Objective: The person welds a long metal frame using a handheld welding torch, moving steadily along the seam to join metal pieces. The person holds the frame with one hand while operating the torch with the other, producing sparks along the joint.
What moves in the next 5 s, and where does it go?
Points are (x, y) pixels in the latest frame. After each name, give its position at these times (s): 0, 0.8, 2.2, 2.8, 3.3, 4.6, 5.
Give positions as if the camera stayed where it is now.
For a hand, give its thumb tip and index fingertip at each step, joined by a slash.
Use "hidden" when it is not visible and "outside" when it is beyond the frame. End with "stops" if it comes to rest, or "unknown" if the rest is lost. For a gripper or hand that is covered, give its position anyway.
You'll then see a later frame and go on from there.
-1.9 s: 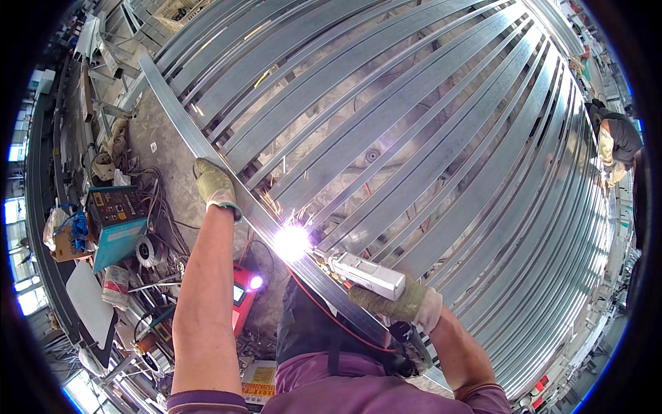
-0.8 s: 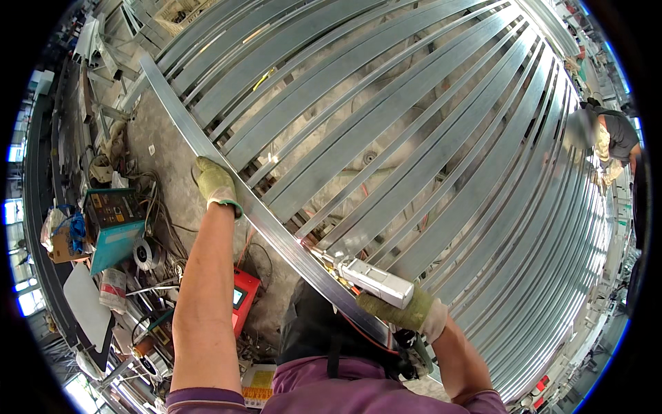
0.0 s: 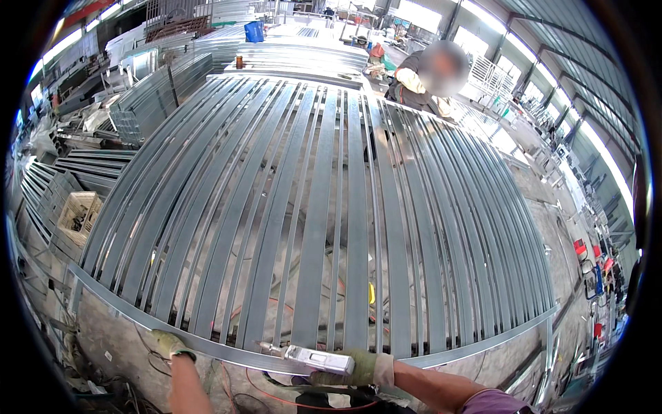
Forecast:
silver handheld welding torch: (318, 359) (310, 313) (275, 340) (271, 341) (273, 342) (291, 333) (296, 333)
left hand: (153, 327)/(160, 327) (197, 356)/(189, 354) (189, 336)/(197, 334) (192, 336)/(201, 335) (190, 332)/(200, 331) (183, 345)/(194, 343) (183, 347)/(193, 348)
right hand: (322, 375)/(312, 367) (316, 334)/(309, 328) (301, 352)/(292, 345) (277, 356)/(271, 351) (280, 356)/(275, 350) (295, 353)/(289, 347) (301, 352)/(283, 342)

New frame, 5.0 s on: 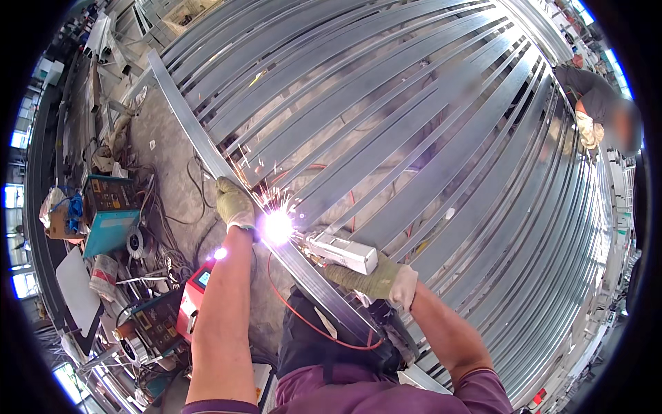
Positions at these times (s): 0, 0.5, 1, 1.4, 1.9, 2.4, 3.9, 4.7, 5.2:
silver handheld welding torch: (341, 252) (343, 254) (347, 256) (346, 257) (348, 260) (350, 262) (369, 279) (363, 280) (365, 283)
right hand: (329, 277)/(321, 248) (332, 276)/(325, 253) (334, 278)/(328, 252) (334, 280)/(329, 259) (336, 283)/(331, 261) (337, 286)/(334, 266) (361, 302)/(353, 283) (355, 303)/(349, 285) (355, 305)/(349, 287)

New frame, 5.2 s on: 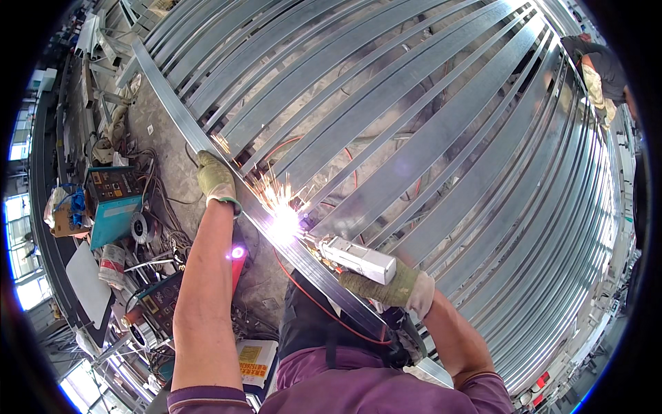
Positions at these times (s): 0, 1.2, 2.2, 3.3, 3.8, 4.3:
silver handheld welding torch: (357, 260) (385, 271) (372, 269) (375, 274) (378, 277) (379, 279)
right hand: (345, 285)/(341, 264) (375, 296)/(363, 267) (368, 292)/(355, 270) (377, 290)/(361, 271) (375, 298)/(361, 276) (371, 302)/(361, 281)

